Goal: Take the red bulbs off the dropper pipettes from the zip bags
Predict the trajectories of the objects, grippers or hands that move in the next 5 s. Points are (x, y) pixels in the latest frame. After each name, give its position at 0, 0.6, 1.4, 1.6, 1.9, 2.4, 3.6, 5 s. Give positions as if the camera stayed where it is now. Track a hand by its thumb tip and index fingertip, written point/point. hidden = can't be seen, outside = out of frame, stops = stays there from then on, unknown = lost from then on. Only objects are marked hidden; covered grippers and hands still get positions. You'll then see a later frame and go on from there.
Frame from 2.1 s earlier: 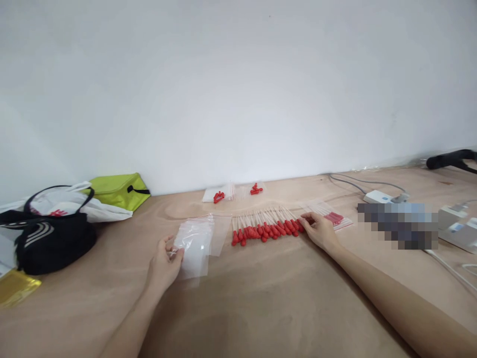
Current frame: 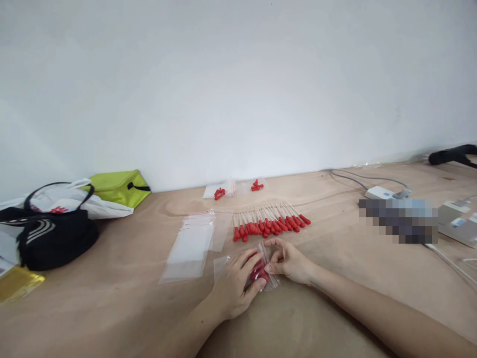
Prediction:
clear zip bag: (247, 271) (249, 279) (246, 278) (245, 281) (245, 281) (246, 282) (250, 273) (253, 273)
bunch of red-bulb droppers: (257, 274) (259, 278) (256, 277) (256, 281) (257, 284) (253, 282) (255, 274) (291, 221)
left hand: (263, 280)/(265, 257) (265, 262)/(264, 268) (260, 260)/(261, 269) (264, 268)/(264, 271) (265, 273)/(259, 279) (255, 276)/(258, 267) (246, 287)/(252, 256) (246, 287)/(253, 259)
right hand: (263, 272)/(265, 248) (263, 273)/(265, 245) (271, 272)/(268, 277) (271, 272)/(272, 279) (268, 280)/(273, 283) (274, 281)/(271, 285) (265, 286)/(266, 268) (302, 213)/(302, 213)

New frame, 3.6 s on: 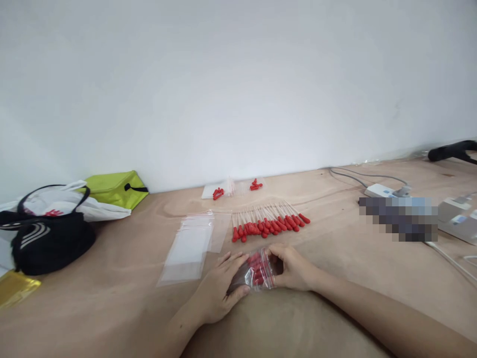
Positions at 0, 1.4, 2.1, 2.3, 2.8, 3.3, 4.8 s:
bunch of red-bulb droppers: (255, 275) (291, 221) (263, 223) (267, 223) (268, 224) hidden hidden
small bunch of red-bulb droppers: (253, 262) (254, 265) (254, 265) (254, 265) (254, 265) (260, 273) (282, 218)
left hand: (246, 288)/(251, 256) (246, 288)/(253, 259) (248, 289)/(253, 261) (248, 290)/(254, 261) (250, 295)/(256, 264) (251, 296)/(256, 264) (231, 259)/(227, 253)
right hand: (265, 287)/(266, 268) (301, 213)/(302, 212) (257, 228)/(254, 222) (267, 234)/(266, 229) (266, 273)/(268, 267) (268, 280)/(272, 269) (285, 215)/(277, 213)

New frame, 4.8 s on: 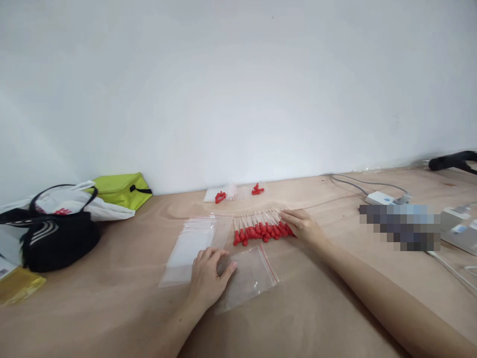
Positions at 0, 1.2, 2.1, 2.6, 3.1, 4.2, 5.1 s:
clear zip bag: (244, 278) (197, 249) (189, 255) (187, 253) (184, 257) stops
red rubber bulb: hidden hidden hidden (236, 238) (236, 236) (245, 252) (247, 260)
clear glass pipette: hidden hidden hidden (234, 223) (234, 222) (255, 251) (256, 256)
left hand: (233, 263)/(229, 257) (208, 250)/(208, 237) (254, 233)/(252, 216) (204, 252)/(202, 239) (238, 237)/(232, 240) (247, 255)/(250, 245) (246, 257)/(247, 266)
right hand: (287, 220)/(279, 218) (275, 243)/(273, 224) (260, 235)/(261, 214) (279, 234)/(289, 205) (273, 246)/(281, 216) (255, 252)/(254, 252) (258, 257)/(260, 264)

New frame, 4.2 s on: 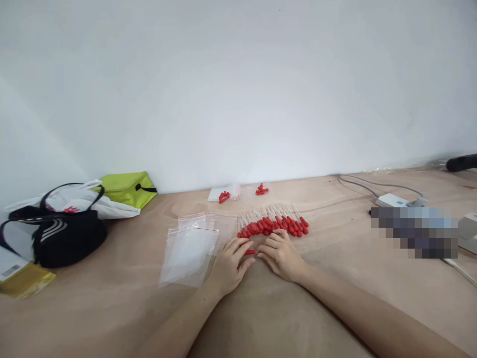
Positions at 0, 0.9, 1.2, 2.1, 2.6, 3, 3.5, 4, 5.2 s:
red rubber bulb: (249, 253) (251, 261) (236, 256) hidden hidden hidden hidden hidden hidden
clear glass pipette: (259, 253) (261, 259) (274, 253) (260, 251) (258, 256) (258, 256) (258, 256) (258, 256) hidden
red rubber bulb: hidden hidden hidden hidden (248, 232) (233, 242) (249, 255) (247, 262) (230, 243)
clear glass pipette: hidden hidden hidden hidden hidden (249, 229) (261, 255) (259, 262) (260, 250)
left hand: (251, 257)/(254, 247) (250, 259)/(251, 268) (236, 255)/(241, 256) (238, 251)/(236, 244) (256, 228)/(254, 227) (229, 247)/(233, 244) (245, 261)/(251, 256) (246, 262)/(249, 263) (237, 244)/(232, 240)
right hand: (259, 253)/(258, 254) (263, 259)/(264, 266) (275, 254)/(273, 258) (261, 253)/(260, 246) (275, 242)/(272, 245) (273, 247)/(268, 234) (264, 256)/(258, 253) (264, 261)/(261, 263) (257, 257)/(259, 255)

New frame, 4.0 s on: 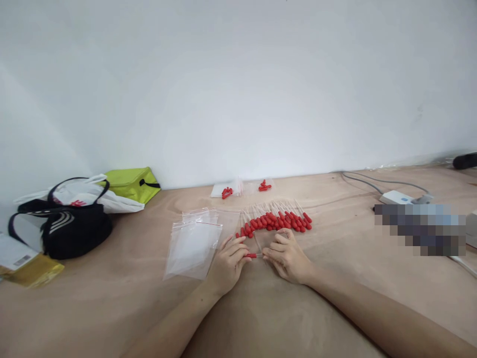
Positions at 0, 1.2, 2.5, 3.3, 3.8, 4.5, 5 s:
red rubber bulb: (250, 256) (233, 237) hidden hidden hidden hidden hidden
clear glass pipette: (262, 256) (262, 244) hidden hidden hidden hidden hidden
red rubber bulb: hidden hidden (249, 249) (253, 253) (252, 254) (222, 232) hidden
left hand: (249, 256)/(251, 257) (240, 239)/(235, 234) (245, 250)/(248, 249) (253, 252)/(251, 257) (249, 250)/(250, 256) (230, 234)/(226, 231) (233, 236)/(231, 231)
right hand: (267, 255)/(264, 258) (260, 252)/(262, 249) (266, 251)/(264, 249) (269, 253)/(267, 256) (271, 252)/(269, 256) (269, 243)/(264, 238) (264, 249)/(259, 235)

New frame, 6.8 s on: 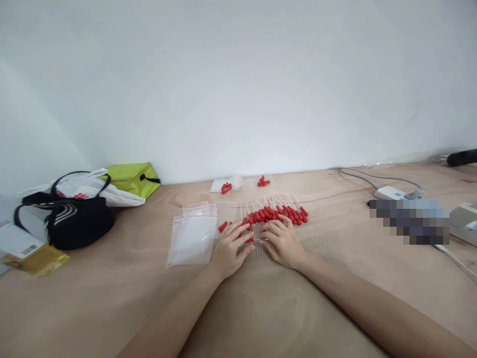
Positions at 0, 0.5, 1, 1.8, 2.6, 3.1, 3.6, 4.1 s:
red rubber bulb: (249, 240) (248, 244) (247, 247) (225, 225) hidden hidden hidden hidden
red rubber bulb: hidden hidden hidden hidden (234, 224) (249, 242) (250, 248) (250, 250)
clear glass pipette: hidden hidden hidden hidden (246, 210) (261, 242) (260, 248) (262, 251)
left hand: (252, 245)/(255, 235) (250, 245)/(251, 247) (250, 245)/(247, 250) (230, 226)/(228, 222) (235, 224)/(235, 226) (245, 245)/(248, 238) (250, 249)/(252, 250) (248, 248)/(250, 254)
right hand: (261, 240)/(260, 240) (263, 243)/(267, 248) (264, 243)/(266, 248) (262, 240)/(259, 232) (266, 233)/(265, 218) (262, 243)/(257, 240) (263, 247)/(262, 249) (264, 249)/(264, 252)

